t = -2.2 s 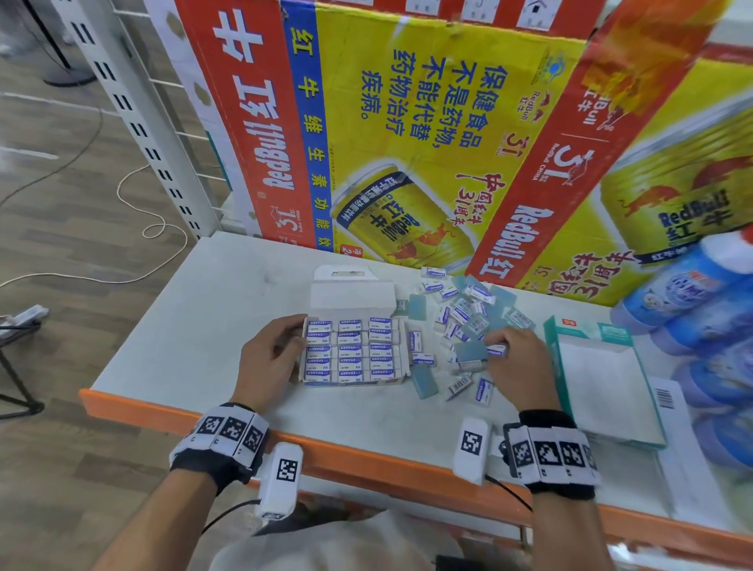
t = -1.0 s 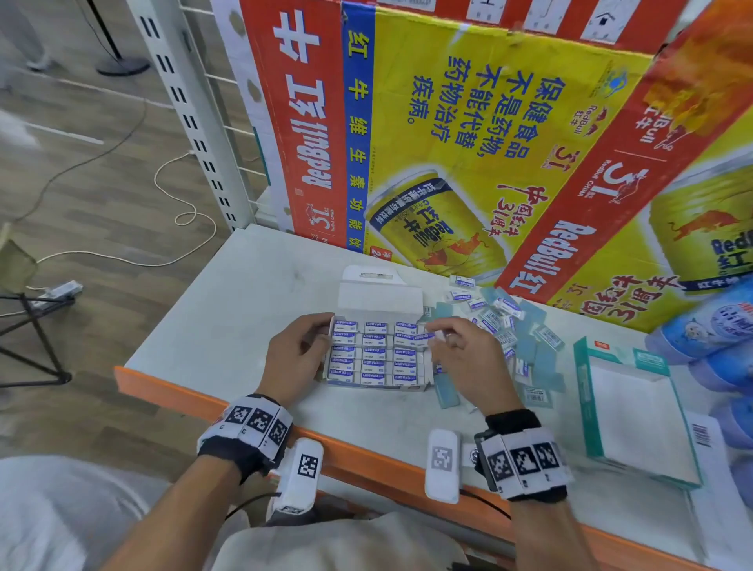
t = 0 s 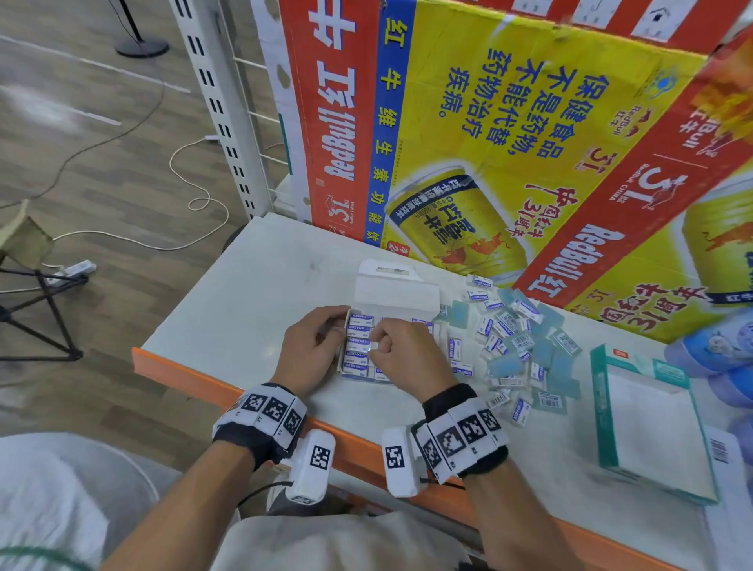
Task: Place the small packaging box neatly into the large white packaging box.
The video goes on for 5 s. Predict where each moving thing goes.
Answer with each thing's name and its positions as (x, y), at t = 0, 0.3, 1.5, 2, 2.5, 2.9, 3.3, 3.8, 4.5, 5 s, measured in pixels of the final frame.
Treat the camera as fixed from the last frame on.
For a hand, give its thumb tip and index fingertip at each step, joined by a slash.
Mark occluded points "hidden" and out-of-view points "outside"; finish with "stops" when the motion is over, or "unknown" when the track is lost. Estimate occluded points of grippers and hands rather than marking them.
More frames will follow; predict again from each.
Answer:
small white-and-blue box: hidden hidden (488, 314) (403, 336) (391, 347) stops
small white-and-blue box: hidden hidden hidden hidden hidden hidden hidden (475, 305) (420, 337) (420, 350)
right hand: (376, 347)/(370, 341) (371, 345)/(367, 349) (477, 314)/(473, 308) (408, 341)/(399, 326) (399, 354)/(391, 344) (400, 348)/(392, 344) (462, 318)/(452, 309) (483, 317)/(466, 295) (433, 342)/(429, 335) (430, 354)/(427, 354)

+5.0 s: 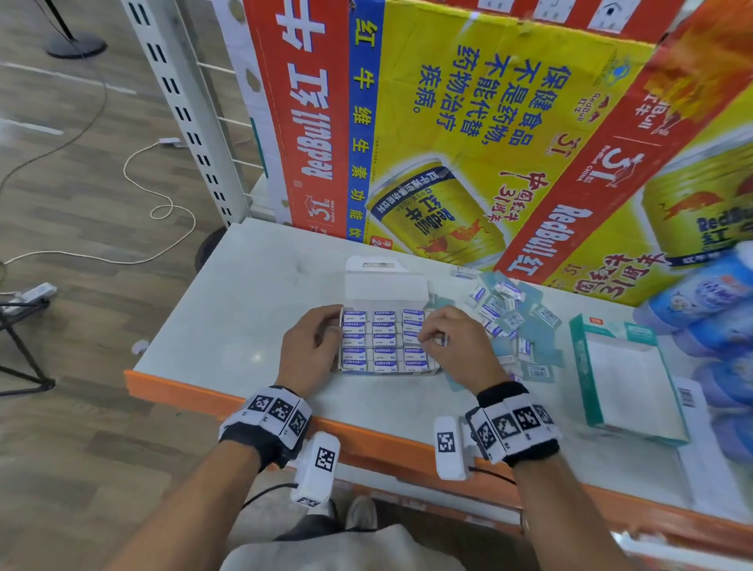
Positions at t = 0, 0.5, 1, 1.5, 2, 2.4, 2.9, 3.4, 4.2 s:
small white-and-blue box: hidden hidden hidden (495, 329) (475, 307) (382, 353) (360, 359) stops
right hand: (424, 343)/(422, 343) (425, 346)/(422, 343) (441, 334)/(435, 333) (499, 342)/(488, 316) (465, 316)/(460, 298) (381, 358)/(382, 349) (375, 360)/(368, 358) (369, 360)/(368, 357) (463, 359)/(451, 348)

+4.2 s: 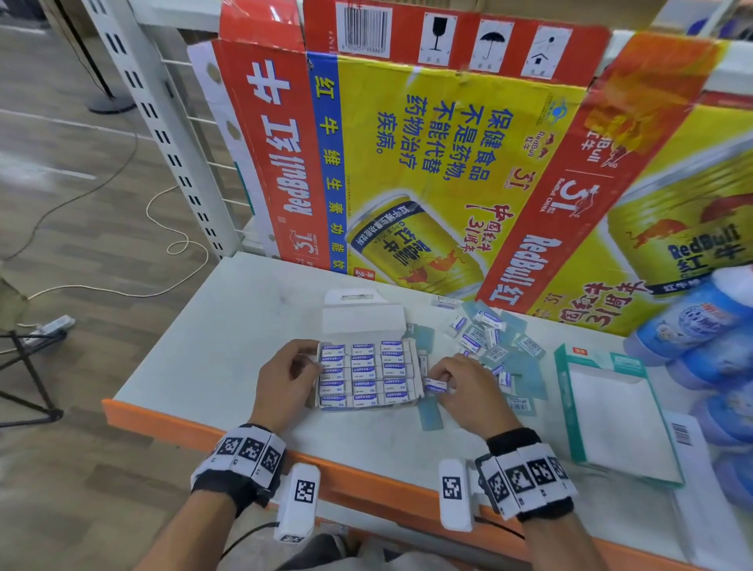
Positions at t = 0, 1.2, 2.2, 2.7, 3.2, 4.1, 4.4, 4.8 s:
small white-and-blue box: (437, 385) (362, 388) stops
small white-and-blue box: hidden hidden (426, 370) (437, 364) (401, 373) (395, 383) stops
right hand: (441, 390)/(428, 378) (378, 393)/(367, 388) (428, 376)/(410, 348) (426, 369)/(428, 356) (399, 380)/(399, 367) (398, 381)/(397, 382) (463, 361)/(453, 344) (454, 376)/(448, 357)

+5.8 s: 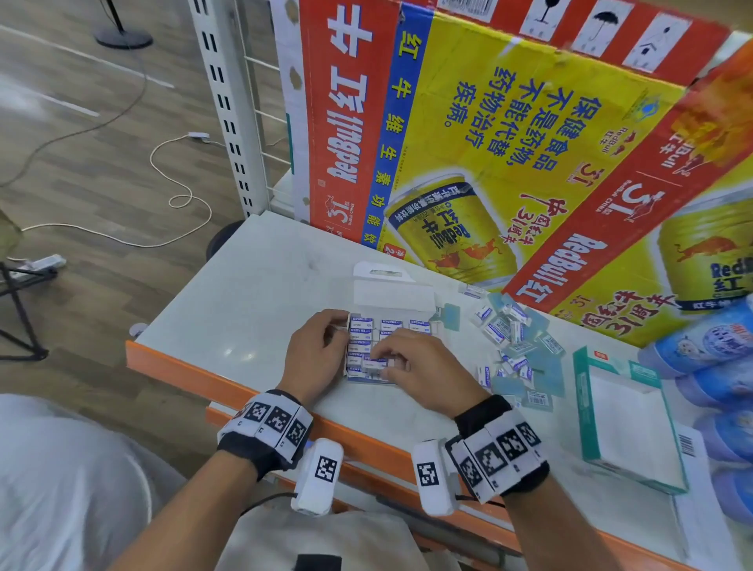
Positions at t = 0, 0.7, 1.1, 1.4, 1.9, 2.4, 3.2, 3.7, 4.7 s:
small white-and-blue box: (375, 364) (358, 371) stops
small white-and-blue box: hidden hidden hidden hidden (475, 321) (456, 322) (392, 374) stops
left hand: (338, 331)/(350, 318) (337, 332)/(350, 317) (339, 331)/(351, 318) (340, 329)/(352, 319) (340, 330)/(351, 318) (339, 330)/(351, 317) (339, 332)/(350, 319) (335, 332)/(344, 315) (336, 346)/(344, 322)
right hand: (382, 369)/(371, 359) (374, 364)/(360, 367) (385, 366)/(366, 369) (475, 332)/(458, 324) (471, 328)/(467, 318) (442, 332)/(441, 312) (412, 370)/(400, 375) (436, 352)/(427, 357) (478, 369)/(460, 340)

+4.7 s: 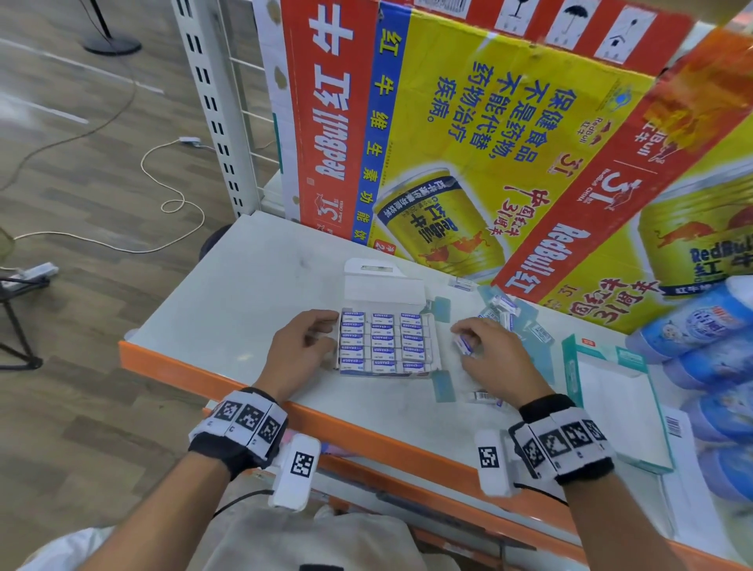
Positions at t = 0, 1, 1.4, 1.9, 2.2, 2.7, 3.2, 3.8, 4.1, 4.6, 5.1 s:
small white-and-blue box: (464, 344) (417, 365) stops
small white-and-blue box: hidden hidden hidden hidden hidden hidden hidden (486, 392) (479, 358) (408, 327) (355, 314)
left hand: (328, 341)/(336, 317) (337, 343)/(340, 319) (338, 343)/(341, 320) (339, 341)/(341, 320) (339, 341)/(341, 320) (338, 343)/(341, 321) (339, 341)/(339, 321) (341, 341)/(342, 320) (338, 343)/(341, 321) (339, 342)/(347, 317) (338, 337)/(340, 294)
right hand: (468, 359)/(450, 332) (437, 363)/(423, 363) (431, 361)/(421, 369) (427, 353)/(422, 356) (428, 348)/(423, 355) (423, 354)/(418, 355) (486, 339)/(476, 338) (473, 409)/(462, 378) (464, 370)/(463, 354) (397, 334)/(400, 322) (369, 317)/(362, 311)

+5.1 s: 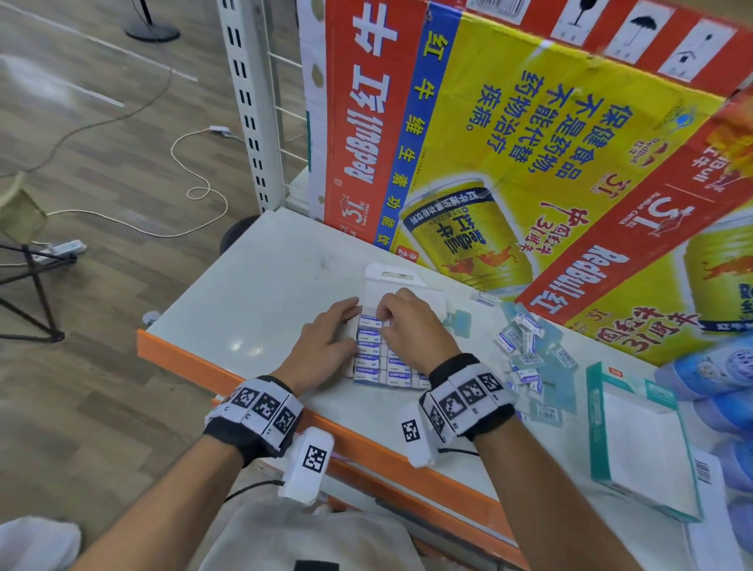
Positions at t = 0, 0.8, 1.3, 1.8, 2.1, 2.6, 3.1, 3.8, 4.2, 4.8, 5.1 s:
small white-and-blue box: hidden (518, 339) (493, 337) (418, 332) (403, 326) stops
small white-and-blue box: hidden hidden hidden hidden hidden hidden (531, 339) (530, 341) (531, 319) (435, 331) (432, 331)
left hand: (354, 344)/(359, 300) (353, 337)/(364, 307) (355, 336)/(361, 307) (353, 335)/(364, 308) (354, 334)/(365, 307) (354, 334)/(366, 307) (352, 336)/(364, 309) stops
right hand: (387, 326)/(381, 320) (525, 355)/(515, 338) (498, 345)/(498, 342) (430, 336)/(426, 330) (421, 327)/(412, 325) (431, 323)/(423, 322) (528, 346)/(529, 328) (528, 348)/(531, 339) (521, 320)/(523, 303) (449, 338)/(441, 325) (442, 340)/(436, 327)

